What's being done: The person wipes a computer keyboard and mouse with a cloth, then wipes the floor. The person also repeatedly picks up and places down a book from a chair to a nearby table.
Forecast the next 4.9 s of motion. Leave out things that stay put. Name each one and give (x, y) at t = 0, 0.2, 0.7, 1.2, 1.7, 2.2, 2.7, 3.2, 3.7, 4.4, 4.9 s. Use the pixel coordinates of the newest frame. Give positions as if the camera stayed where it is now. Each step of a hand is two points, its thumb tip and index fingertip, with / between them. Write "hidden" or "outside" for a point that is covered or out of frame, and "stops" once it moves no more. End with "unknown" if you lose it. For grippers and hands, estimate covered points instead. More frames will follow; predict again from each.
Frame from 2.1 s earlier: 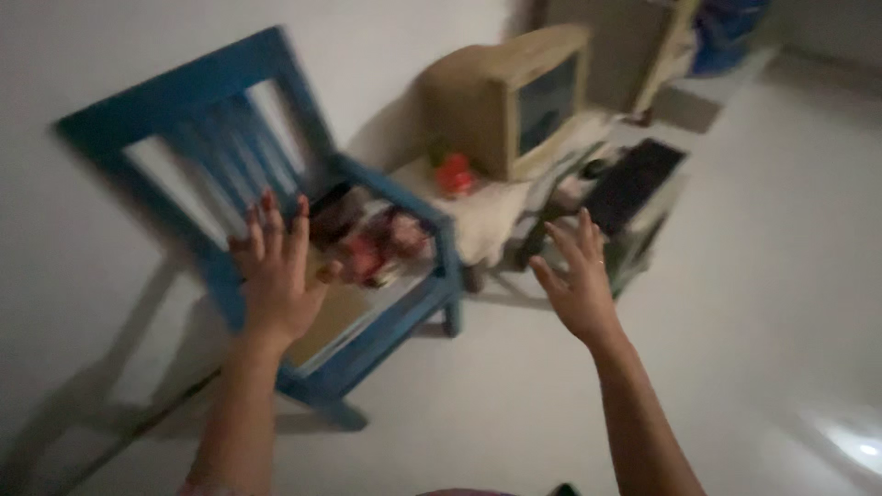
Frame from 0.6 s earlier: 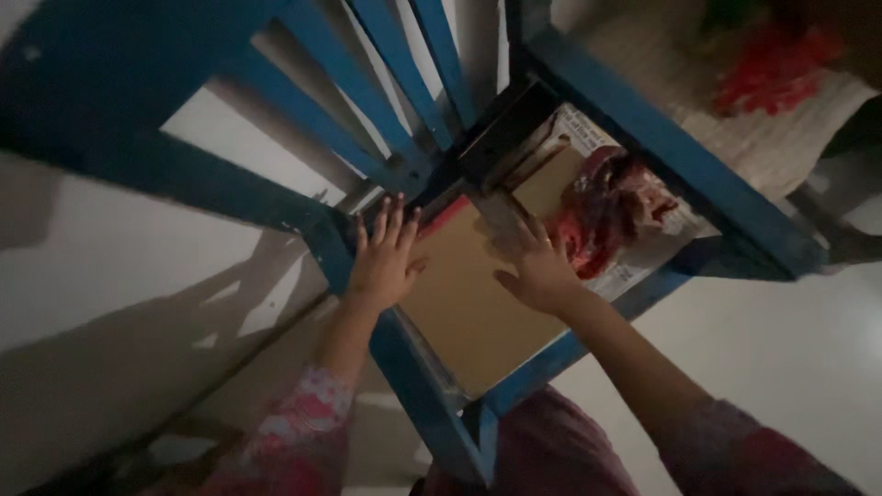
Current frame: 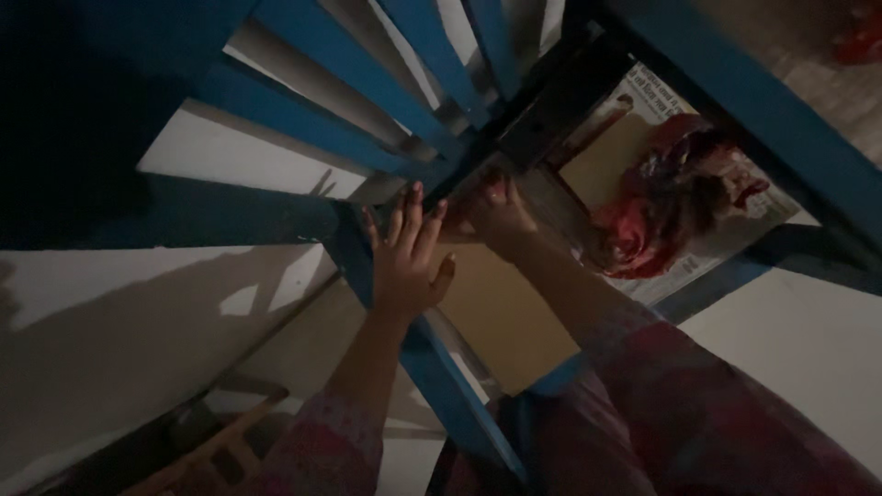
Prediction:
brown notebook with red spine: (496, 300) (499, 300) (511, 322) (558, 393) hidden hidden hidden hidden hidden hidden hidden
left hand: (453, 249)/(440, 202) (457, 246)/(443, 195) (458, 233)/(446, 181) (434, 286)/(428, 232) unknown
right hand: (489, 241)/(468, 208) (490, 237)/(466, 208) (515, 241)/(501, 222) (608, 299)/(594, 282) unknown

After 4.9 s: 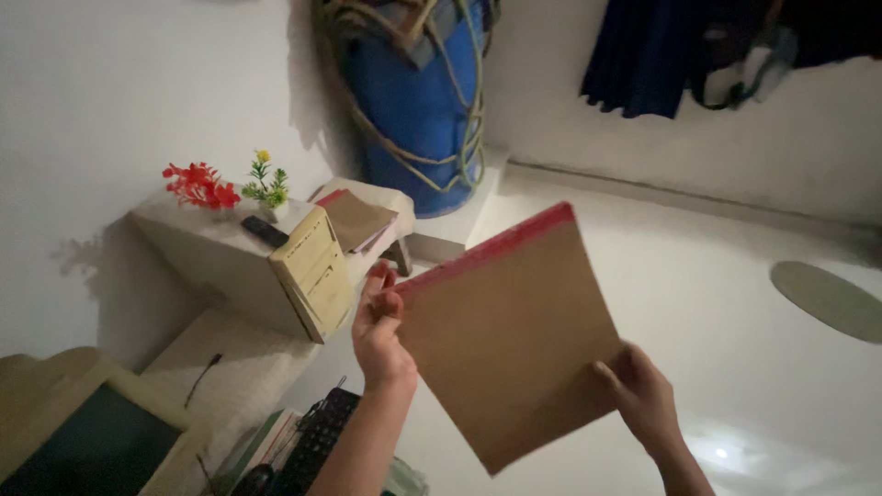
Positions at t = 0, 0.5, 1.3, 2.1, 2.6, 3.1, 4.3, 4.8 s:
brown notebook with red spine: (507, 338) (498, 249) (347, 182) (358, 218) stops
left hand: (401, 299)/(385, 264) (386, 236)/(363, 228) (299, 187)/(292, 177) (323, 153)/(310, 140) (342, 188)/(309, 152) (332, 308)/(267, 259) unknown
right hand: (598, 366)/(610, 346) (549, 246)/(549, 235) (375, 160)/(378, 158) (438, 127)/(432, 133) (519, 103)/(509, 106) (567, 210)/(558, 193) outside outside

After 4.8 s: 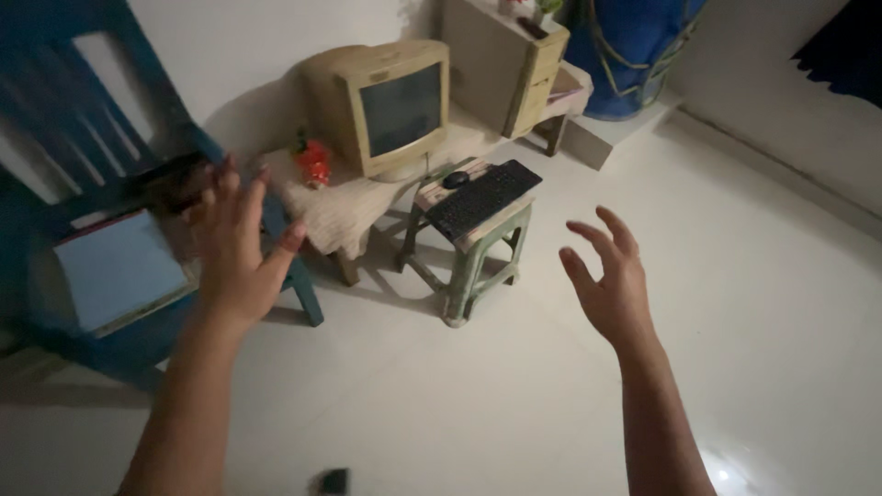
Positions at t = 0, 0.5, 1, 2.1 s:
left hand: (306, 228)/(265, 171) outside outside (108, 278)/(108, 251)
right hand: (562, 256)/(571, 229) (260, 234)/(260, 203) (116, 224)/(124, 197) (200, 286)/(191, 263)

